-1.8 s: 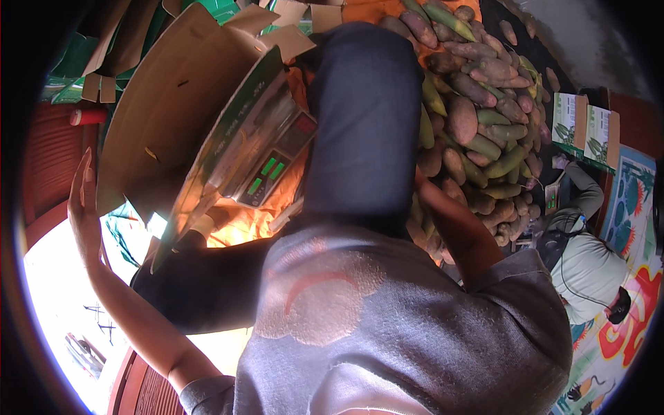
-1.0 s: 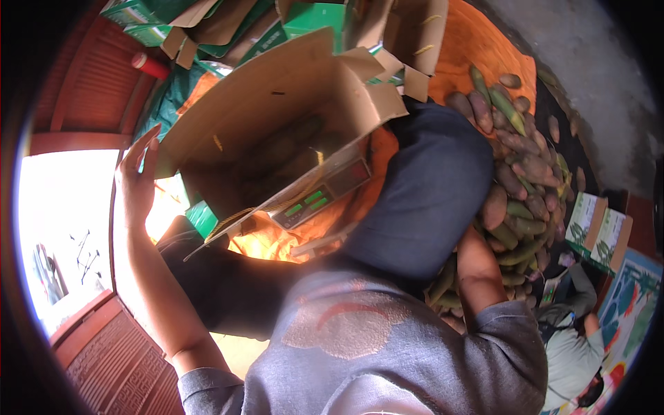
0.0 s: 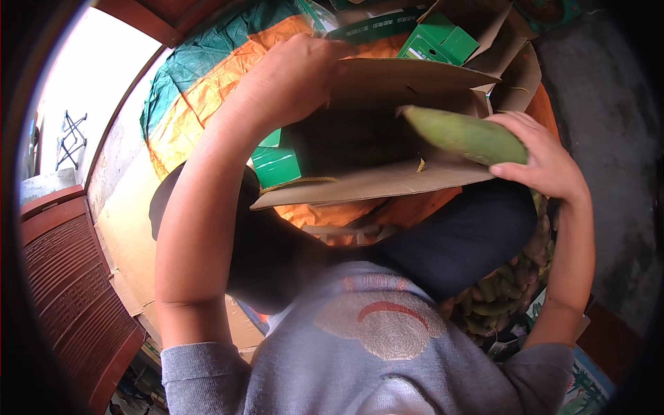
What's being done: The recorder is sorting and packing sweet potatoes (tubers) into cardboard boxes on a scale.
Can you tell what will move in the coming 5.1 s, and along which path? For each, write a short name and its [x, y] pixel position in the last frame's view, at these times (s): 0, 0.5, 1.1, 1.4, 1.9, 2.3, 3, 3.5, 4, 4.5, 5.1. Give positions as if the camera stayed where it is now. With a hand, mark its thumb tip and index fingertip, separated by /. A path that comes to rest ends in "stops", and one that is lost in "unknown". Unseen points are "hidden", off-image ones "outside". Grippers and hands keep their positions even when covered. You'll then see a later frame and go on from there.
open green cardboard box: [368, 133] [372, 143] [366, 145] [369, 150] [369, 152] [369, 153] [367, 150] [361, 122] [347, 131] [364, 124] [369, 131]
empty green cardboard box: [514, 78] [514, 78] [503, 85] [504, 80] [501, 67] [492, 70] [485, 59] [489, 60] [494, 61] [499, 63] [499, 63]
left hand: [341, 64]/[345, 49] [326, 62]/[342, 50] [329, 62]/[355, 44] [323, 66]/[354, 45] [320, 69]/[352, 46] [317, 70]/[352, 46] [327, 64]/[351, 47] [315, 57]/[334, 42] [283, 59]/[301, 38] [312, 48]/[323, 32] [346, 58]/[356, 42]
right hand: [498, 169]/[492, 123] [474, 79]/[466, 53] [500, 124]/[496, 132] [497, 114]/[495, 117] [505, 102]/[503, 103] [488, 111]/[489, 111] [484, 85]/[480, 94] [514, 169]/[512, 163] [440, 279]/[445, 265] [456, 260]/[465, 249] [587, 225]/[595, 181]

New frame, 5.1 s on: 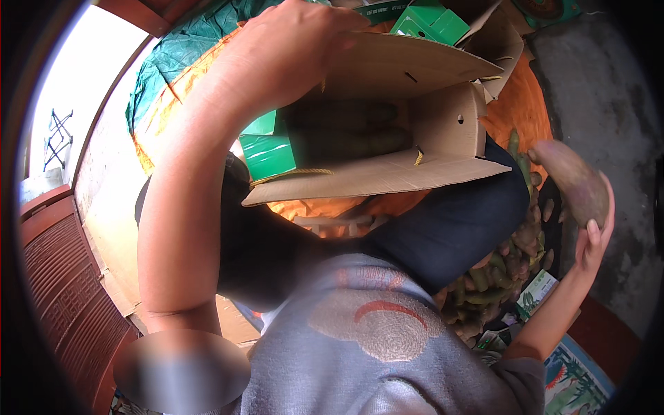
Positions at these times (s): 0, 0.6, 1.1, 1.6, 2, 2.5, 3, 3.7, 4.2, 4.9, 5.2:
open green cardboard box: [363, 119] [351, 130] [379, 150] [365, 144] [375, 144] [373, 127] [366, 123] [351, 142] [366, 131] [370, 147] [375, 140]
long purplish sweet potato: [573, 182] [387, 120] stops
plump brown sweet potato: hidden hidden hidden hidden hidden hidden [580, 218] [311, 111] [325, 116] stops
left hand: [347, 38]/[358, 22] [311, 45]/[338, 32] [298, 45]/[316, 26] [259, 33]/[272, 8] [255, 24]/[274, 3] [256, 13]/outside [338, 52]/[347, 26] [287, 55]/[303, 41] [288, 46]/[298, 18] [255, 19]/outside [264, 14]/outside
right hand: [588, 217]/[595, 173] [398, 134]/[390, 104] [532, 210]/[537, 198] [440, 292]/[449, 282] [427, 302]/[449, 294] [434, 295]/[455, 291] [566, 221]/[589, 213] [342, 126]/[324, 109] [568, 202]/[578, 191] [438, 284]/[453, 280] [436, 279]/[454, 273]

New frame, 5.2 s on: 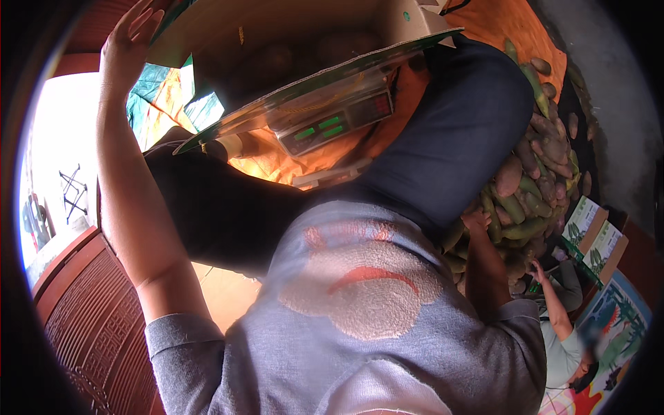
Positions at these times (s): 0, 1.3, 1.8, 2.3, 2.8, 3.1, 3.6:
open green cardboard box: [301, 57] [274, 38] [263, 43] [262, 49] [265, 48] [247, 40] [236, 48]
small tan sweet potato: hidden outside [346, 56] [352, 61] stops
left hand: [161, 10]/outside outside [194, 9]/outside [193, 12]/outside outside outside [197, 25]/[188, 23]
right hand: [465, 216]/[484, 207] [523, 23]/outside [377, 49]/[353, 28] outside [500, 30]/[488, 15] [434, 65]/[412, 17] [431, 34]/[410, 29]

